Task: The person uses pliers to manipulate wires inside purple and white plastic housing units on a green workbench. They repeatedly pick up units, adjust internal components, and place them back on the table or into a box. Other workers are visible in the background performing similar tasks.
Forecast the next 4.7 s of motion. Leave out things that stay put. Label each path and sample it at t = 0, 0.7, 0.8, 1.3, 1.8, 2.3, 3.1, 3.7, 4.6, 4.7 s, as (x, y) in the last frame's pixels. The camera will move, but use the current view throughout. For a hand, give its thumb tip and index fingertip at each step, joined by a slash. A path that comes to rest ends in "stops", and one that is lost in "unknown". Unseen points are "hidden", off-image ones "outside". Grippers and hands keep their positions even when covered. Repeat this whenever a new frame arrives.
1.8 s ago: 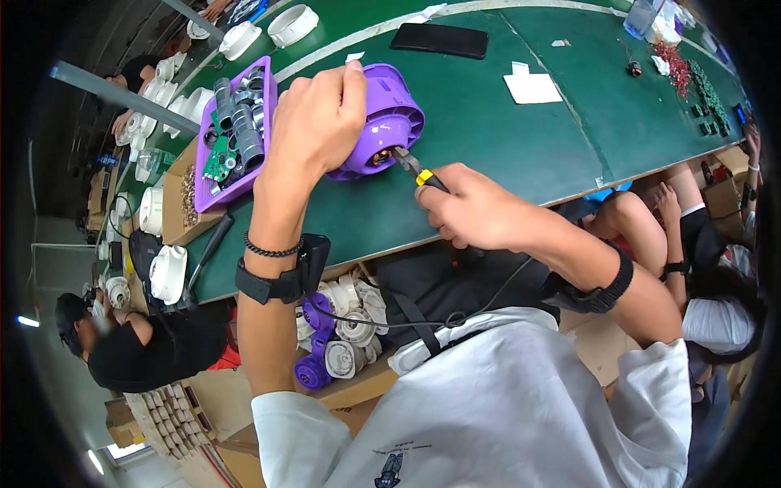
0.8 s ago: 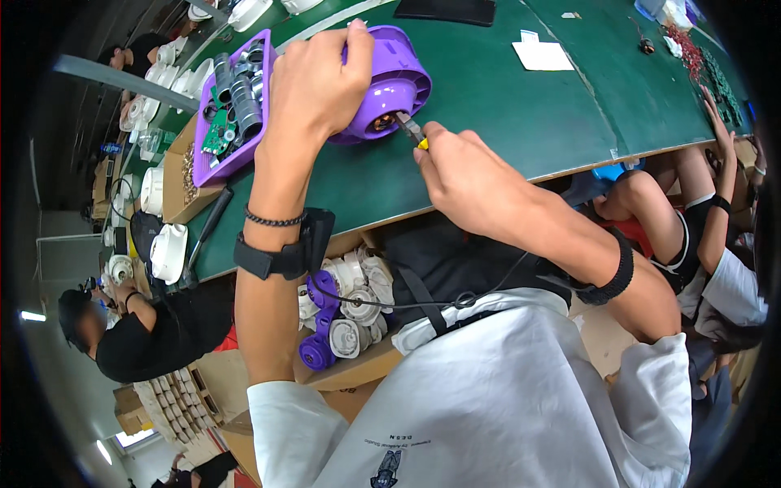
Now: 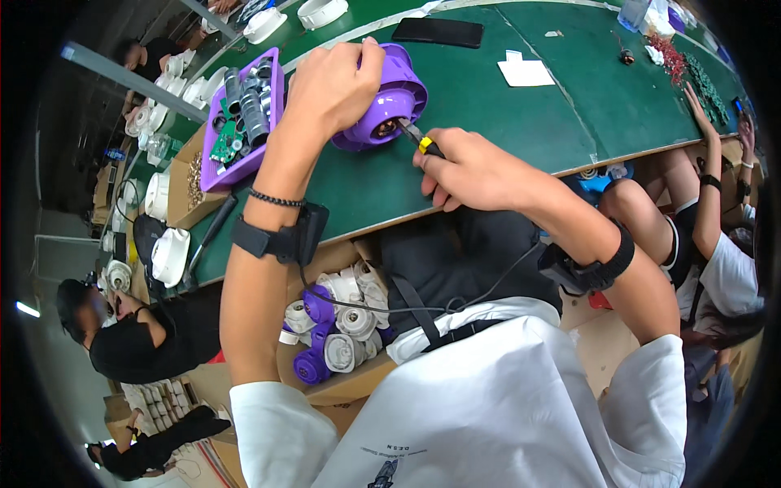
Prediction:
black and yellow pliers: (422, 143) (456, 183) (450, 182) (425, 174) (444, 174) (433, 139) (419, 108) (407, 112) (425, 134) (426, 132)
purple plastic housing: (382, 98) (369, 95) (368, 96) (360, 103) (348, 124) (369, 78) (375, 73) (370, 77) (387, 76) (389, 76)
left hand: (365, 57)/(360, 61) (352, 44)/(340, 72) (349, 43)/(336, 75) (336, 78)/(313, 55) (328, 102)/(317, 123) (362, 32)/(361, 45) (362, 25)/(361, 38) (353, 32)/(352, 49) (386, 27)/(373, 45) (388, 27)/(374, 45)
right hand: (422, 160)/(427, 171) (458, 203)/(439, 200) (449, 209)/(431, 199) (434, 212)/(415, 186) (460, 214)/(430, 182) (427, 151)/(419, 160) (438, 130)/(397, 133) (418, 118)/(384, 139) (429, 158)/(410, 157) (431, 156)/(411, 156)

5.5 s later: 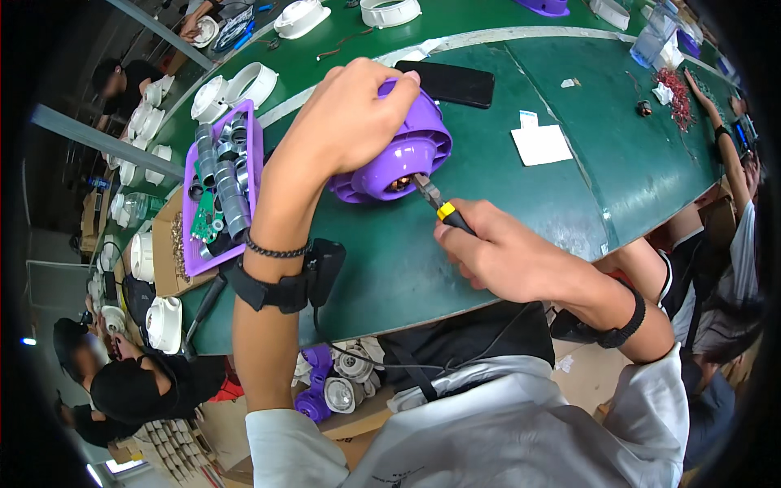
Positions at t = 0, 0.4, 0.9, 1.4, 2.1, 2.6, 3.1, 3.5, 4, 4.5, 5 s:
black and yellow pliers: (443, 207) (452, 209) (463, 250) (553, 177) (484, 230) (487, 230) (486, 228) stops
purple plastic housing: (397, 146) (409, 149) (419, 156) (332, 127) (334, 109) (334, 109) (334, 109) (334, 109) (334, 109) (334, 109) (349, 104)
thin red wire: (342, 46) (342, 46) (342, 46) (342, 46) hidden hidden hidden hidden hidden (354, 11) (372, 27)
left hand: (410, 83)/(382, 97) (435, 85)/(402, 100) (437, 99)/(408, 121) (286, 105)/(308, 107) (257, 88)/(253, 83) (264, 89)/(250, 95) (259, 95)/(254, 98) (263, 92)/(252, 97) (253, 82)/(248, 91) (306, 46)/(290, 35) (363, 143)/(336, 69)
right hand: (441, 232)/(454, 247) (456, 232)/(468, 239) (460, 276)/(447, 268) (546, 207)/(528, 176) (489, 256)/(486, 209) (492, 257)/(487, 211) (490, 255)/(487, 211) stops

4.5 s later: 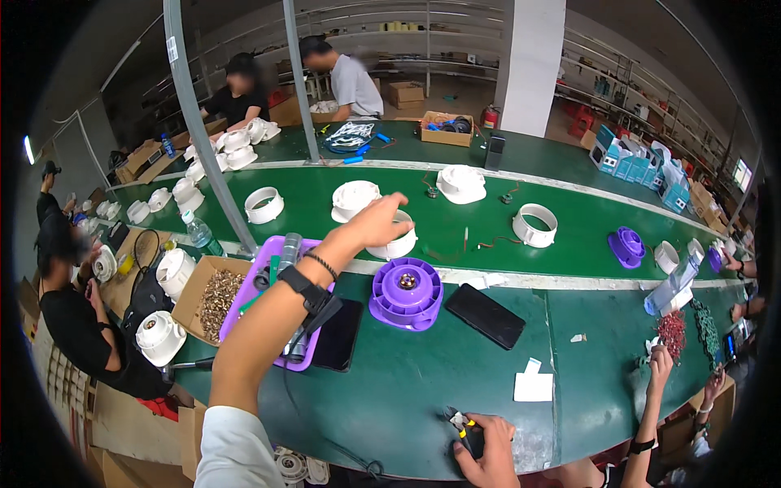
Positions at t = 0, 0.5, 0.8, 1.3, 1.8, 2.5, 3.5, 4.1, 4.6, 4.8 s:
black and yellow pliers: (465, 427) (469, 426) (473, 424) (473, 425) (475, 420) (503, 418) hidden hidden (490, 414) (488, 414)
purple plastic housing: (406, 293) (416, 293) (426, 297) (146, 312) (164, 303) (148, 311) stops
white plastic housing: hidden hidden hidden (255, 483) (255, 483) (255, 483) (255, 483) (252, 477) (208, 465) (163, 459)
thin red wire: (465, 239) (473, 271) (473, 271) (473, 271) (473, 271) (473, 271) hidden hidden hidden hidden
left hand: (411, 226)/(403, 202) (410, 328)/(420, 256) (415, 330)/(432, 255) (166, 327)/(124, 290) (183, 305)/(144, 281) (231, 456)/(225, 455) (300, 478)/(288, 476) (274, 479)/(269, 479) (206, 466)/(213, 459) (176, 449)/(184, 437)
right hand: (460, 448)/(474, 418) (461, 447)/(473, 417) (467, 440)/(478, 412) (467, 442)/(477, 412) (470, 438)/(480, 409) (493, 435)/(503, 406) (492, 420)/(490, 401) (496, 424)/(490, 403) (487, 422)/(488, 403) (484, 422)/(483, 403)

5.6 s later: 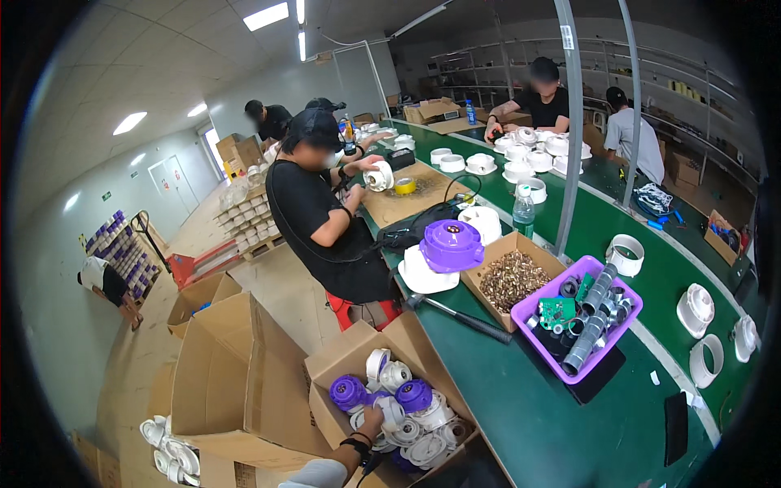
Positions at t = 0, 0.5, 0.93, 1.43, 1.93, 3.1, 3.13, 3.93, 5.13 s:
white plastic housing: (386, 415) (372, 424) stops
white plastic housing: (379, 176) (379, 176) (379, 176) (379, 176) (379, 176) (379, 176) (379, 176) (379, 176) (473, 279)
left hand: (376, 404)/(376, 404) (359, 417)/(356, 417) (359, 414)/(354, 418) (365, 415)/(359, 419) (358, 318)/(357, 314) (384, 223)/(378, 218) (379, 224)/(373, 220) (454, 211)/(463, 201) (433, 283)/(444, 271)
right hand: outside outside/(600, 476) outside/(600, 480) (595, 487)/(593, 487) outside/(593, 485) (587, 487)/(592, 485) (587, 487)/(592, 484) outside/(594, 487) outside/(600, 482)

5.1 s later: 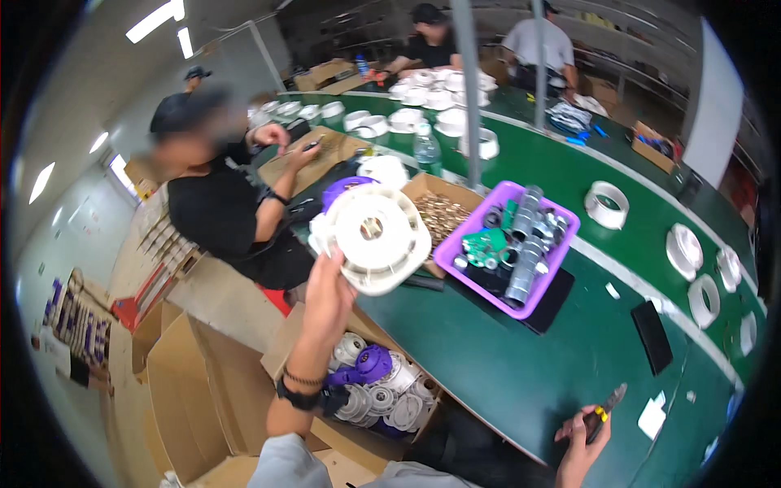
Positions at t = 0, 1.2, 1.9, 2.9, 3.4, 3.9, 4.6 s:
black and yellow pliers: (602, 412) (550, 427) (557, 415) (582, 390) (554, 469) hidden (680, 465)
white plastic housing: (372, 238) (616, 379) (612, 387) (615, 374) (604, 333) (629, 366) (629, 357)
copper motor coil with wires: (372, 228) (567, 393) (566, 386) (590, 363) (573, 442) hidden hidden
left hand: (337, 252)/(347, 236) (590, 373)/(599, 333) (605, 372)/(609, 333) (628, 362)/(629, 324) (618, 322)/(614, 281) (623, 354)/(629, 316) (615, 357)/(619, 319)
right hand: (574, 423)/(589, 406) (544, 445)/(527, 433) (549, 420)/(538, 430) (568, 399)/(553, 406) (545, 466)/(532, 478) unknown

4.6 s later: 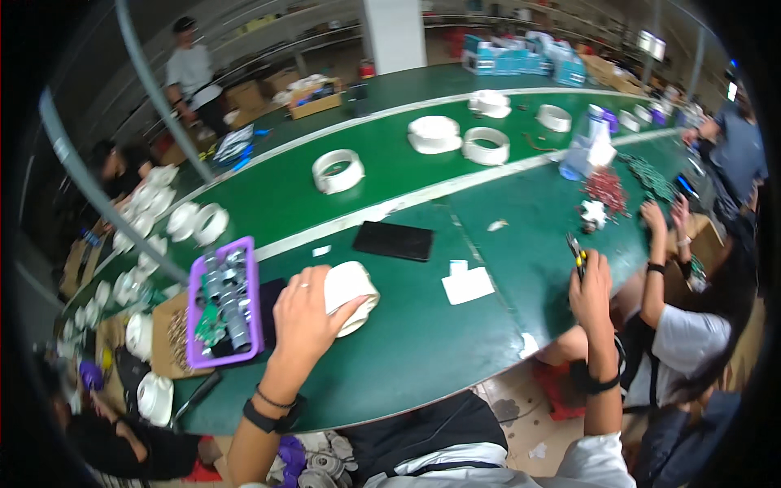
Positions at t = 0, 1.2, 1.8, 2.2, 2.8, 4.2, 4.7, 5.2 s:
black and yellow pliers: (578, 257) (506, 313) (514, 114) (495, 101) (561, 112) (462, 321) (467, 332) (475, 326)
white plastic housing: (349, 296) (318, 175) stops
left hand: (358, 299)/(327, 274) (376, 283)/(372, 266) (405, 376)/(390, 324) (394, 376)/(393, 346) (397, 378)/(383, 324) (346, 384)/(330, 351) (290, 396)/(277, 385) (219, 315)/(217, 307)
right hand: (578, 272)/(585, 254) (504, 328)/(516, 308) (511, 124)/(516, 128) (491, 108)/(492, 111) (551, 124)/(552, 115) (450, 334)/(454, 329) (453, 358)/(451, 341) (456, 346)/(456, 334)

